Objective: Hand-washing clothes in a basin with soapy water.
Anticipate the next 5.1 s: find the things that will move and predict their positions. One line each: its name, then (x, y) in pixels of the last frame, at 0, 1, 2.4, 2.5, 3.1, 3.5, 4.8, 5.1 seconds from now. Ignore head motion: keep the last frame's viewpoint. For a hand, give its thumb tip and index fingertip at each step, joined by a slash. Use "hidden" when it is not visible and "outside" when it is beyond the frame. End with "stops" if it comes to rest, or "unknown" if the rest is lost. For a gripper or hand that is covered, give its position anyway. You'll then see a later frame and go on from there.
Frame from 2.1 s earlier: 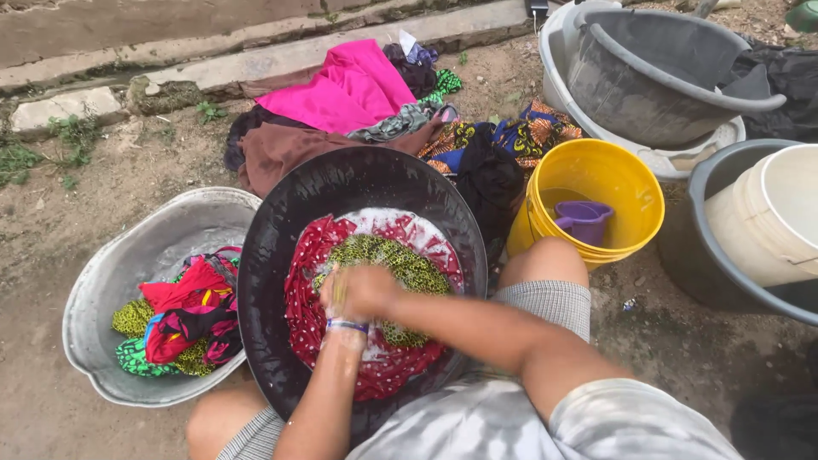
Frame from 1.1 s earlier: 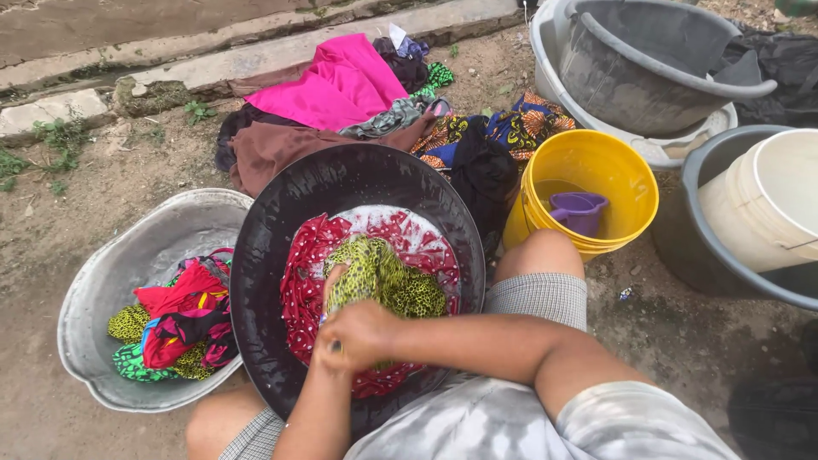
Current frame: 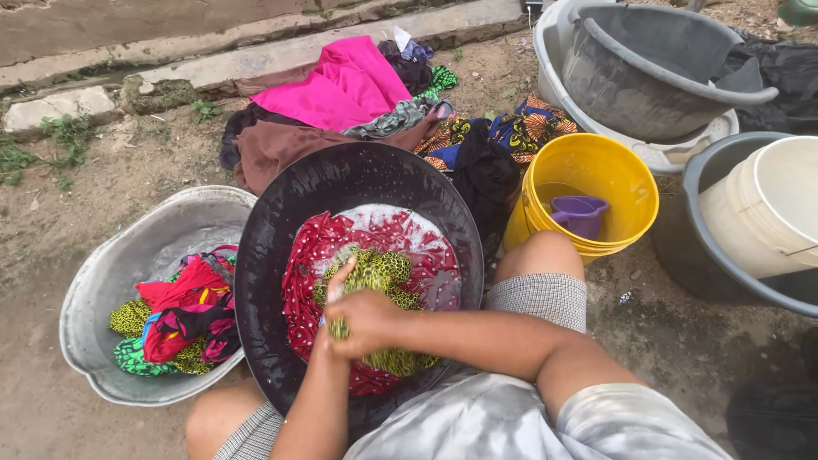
yellow and black patterned cloth: (377, 294) (384, 288) (347, 279) (344, 275) (379, 272) (382, 286) (394, 294) (388, 291)
left hand: (352, 279)/(355, 264) (332, 259)/(338, 240) (332, 260)/(364, 249) (341, 258)/(361, 242) (348, 268)/(373, 264) (341, 268)/(359, 259) (354, 278)/(364, 261) (358, 276)/(356, 254)
right hand: (337, 334)/(335, 311) (352, 293)/(342, 249) (341, 307)/(337, 297) (348, 269)/(352, 269) (360, 283)/(361, 276) (341, 317)/(348, 303) (350, 244)/(363, 238) (343, 270)/(330, 237)

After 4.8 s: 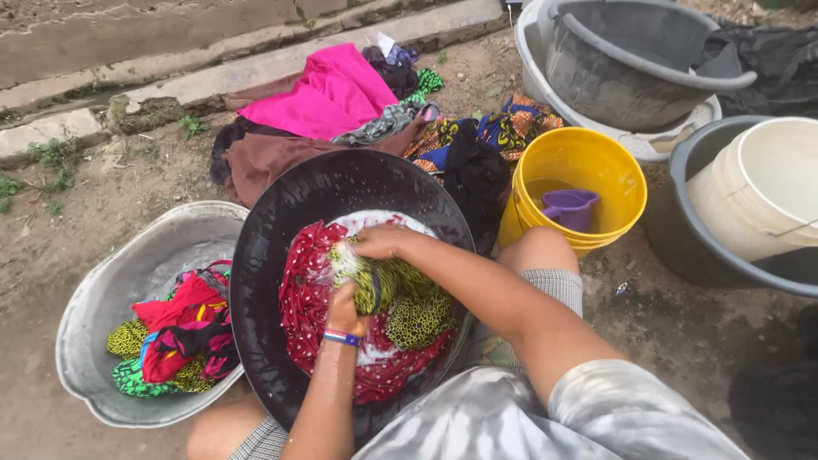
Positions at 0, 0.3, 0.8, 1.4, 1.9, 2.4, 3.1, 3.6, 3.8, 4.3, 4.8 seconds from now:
yellow and black patterned cloth: (394, 291) (388, 289) (390, 296) (396, 277) (394, 270) (401, 276) (387, 308) (375, 298) (385, 319) (389, 324) (365, 282)
left hand: (354, 277)/(363, 260) (357, 275)/(355, 253) (312, 263)/(331, 249) (313, 259)/(359, 253) (317, 275)/(348, 267) (379, 267)/(353, 252) (362, 267)/(366, 251) (345, 263)/(344, 241) (363, 286)/(359, 271) (377, 290)/(362, 264) (389, 268)/(338, 255)
right hand: (348, 243)/(361, 237) (342, 270)/(328, 237) (352, 293)/(305, 264) (334, 326)/(319, 307) (325, 304)/(336, 293) (370, 194)/(370, 182) (384, 263)/(380, 250) (367, 228)/(369, 211) (364, 277)/(347, 252) (371, 272)/(365, 239) (336, 176)/(326, 164)

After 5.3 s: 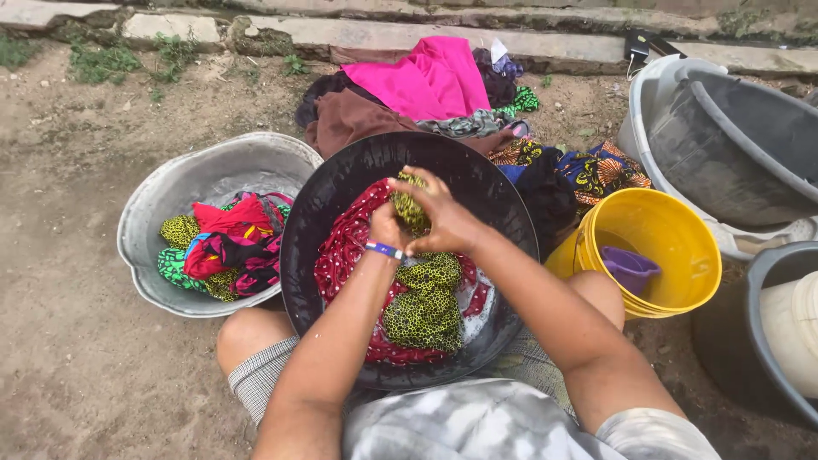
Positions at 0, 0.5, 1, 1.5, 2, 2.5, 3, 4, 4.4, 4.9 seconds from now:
yellow and black patterned cloth: (422, 275) (420, 216) (399, 133) (406, 226) (414, 224) (420, 243) (413, 245) (425, 249) (430, 271) (441, 158)
left hand: (398, 196)/(407, 184) (452, 299)/(402, 246) (389, 190)/(370, 161) (384, 216)/(415, 223) (424, 253)/(427, 251) (411, 260)/(421, 252) (428, 255)/(435, 246) (407, 245)/(412, 223) (397, 227)/(410, 222) (425, 238)/(415, 241)
right hand: (407, 238)/(395, 177) (402, 90)/(405, 68) unknown

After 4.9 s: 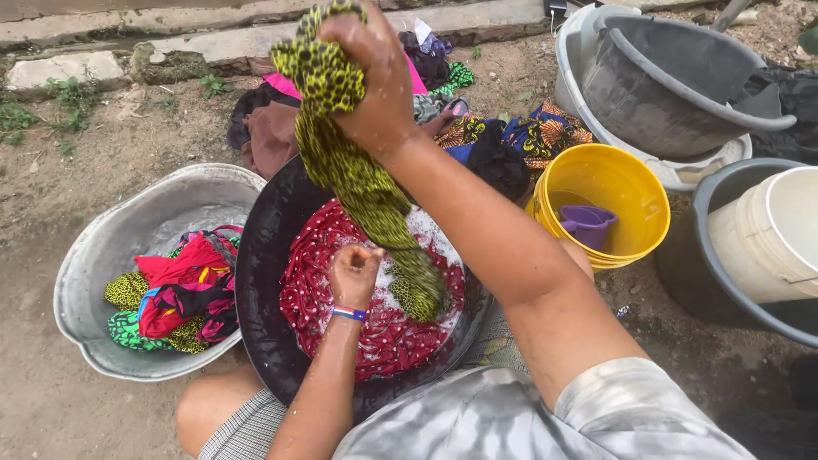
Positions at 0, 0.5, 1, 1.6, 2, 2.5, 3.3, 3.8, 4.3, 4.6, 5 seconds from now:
yellow and black patterned cloth: (360, 179) (388, 253) (389, 264) (397, 274) (404, 268) (420, 272) (408, 286) (397, 298) (401, 284) (401, 292) (396, 298)
left hand: (378, 251)/(370, 255) (351, 234)/(377, 226) (397, 261)/(401, 264) (370, 262)/(386, 263) (394, 275)/(395, 268) (367, 261)/(387, 264) (345, 249)/(362, 247) (333, 245)/(365, 242) (338, 258)/(343, 245) (334, 254)/(340, 251) (344, 253)/(350, 248)
right hand: (314, 92)/(326, 44) (358, 301)/(353, 280) (387, 246)/(380, 218) (350, 336)/(362, 319) (359, 277)/(363, 245) (355, 338)/(363, 316) (355, 306)/(364, 284) (358, 256)/(378, 226) (390, 198)/(390, 189) (396, 257)/(392, 241) (377, 234)/(372, 226)

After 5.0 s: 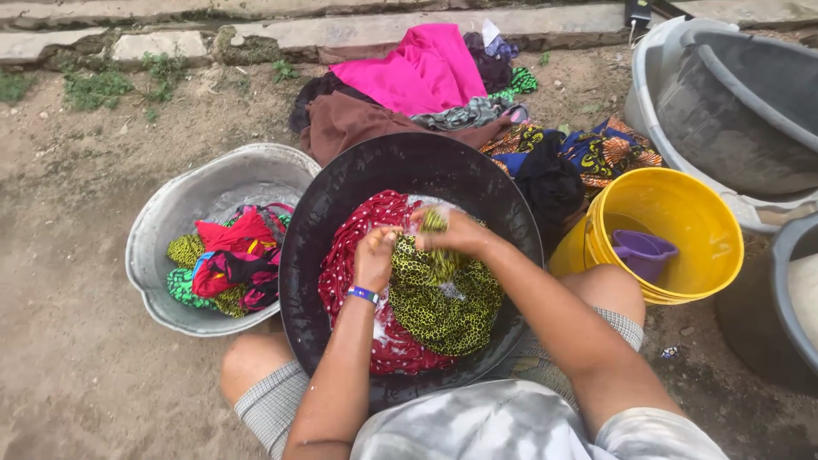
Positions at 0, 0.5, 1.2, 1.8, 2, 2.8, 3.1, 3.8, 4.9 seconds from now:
yellow and black patterned cloth: (441, 287) (452, 270) (456, 272) (475, 290) (472, 292) (471, 253) (443, 246) (398, 168) (427, 265)
left hand: (395, 235)/(402, 232) (407, 246)/(409, 233) (386, 233)/(397, 239) (462, 323)/(443, 276) (461, 304)/(438, 270) (462, 262)/(452, 247) (440, 255)/(405, 223) (399, 232)/(395, 215) (411, 201)/(405, 179)
right hand: (431, 221)/(427, 212) (449, 199)/(447, 185) (382, 272)/(397, 263) (436, 248)/(443, 228) (445, 230)/(451, 218) (428, 238)/(432, 222) (391, 207)/(399, 197) unknown

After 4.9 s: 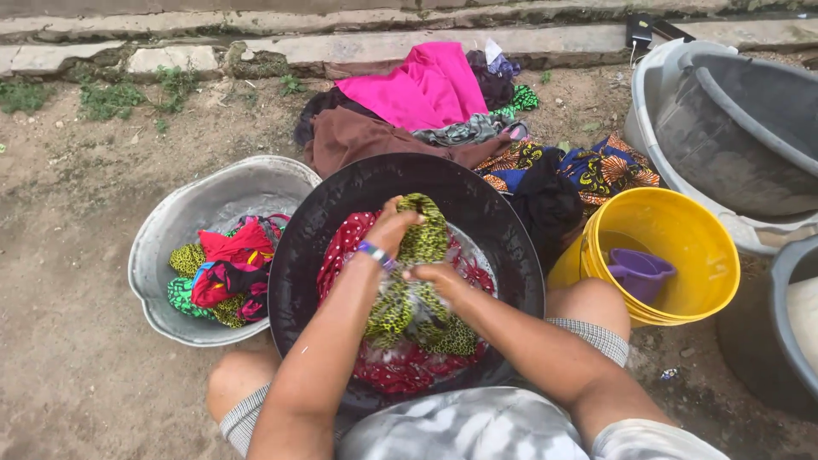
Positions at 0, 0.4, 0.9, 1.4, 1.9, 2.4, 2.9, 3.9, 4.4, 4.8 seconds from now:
yellow and black patterned cloth: (419, 279) (417, 283) (424, 326) (419, 302) (419, 310) (417, 295) (418, 318) (439, 264) (461, 242) (439, 247)
left hand: (403, 217)/(398, 196) (390, 246)/(414, 187) (415, 259)/(401, 239) (367, 244)/(410, 239) (431, 254)/(430, 233) (420, 237)/(389, 218) (401, 259)/(422, 241) (422, 239)/(431, 227) (380, 252)/(415, 260) (382, 273)/(396, 257)
right hand: (410, 274)/(403, 272) (430, 292)/(396, 272) (388, 308)/(390, 308) (432, 289)/(398, 274) (391, 294)/(387, 286) (397, 259)/(410, 239) (399, 288)/(386, 273) (444, 240)/(426, 223) (437, 225)/(422, 233) (425, 232)/(411, 239)

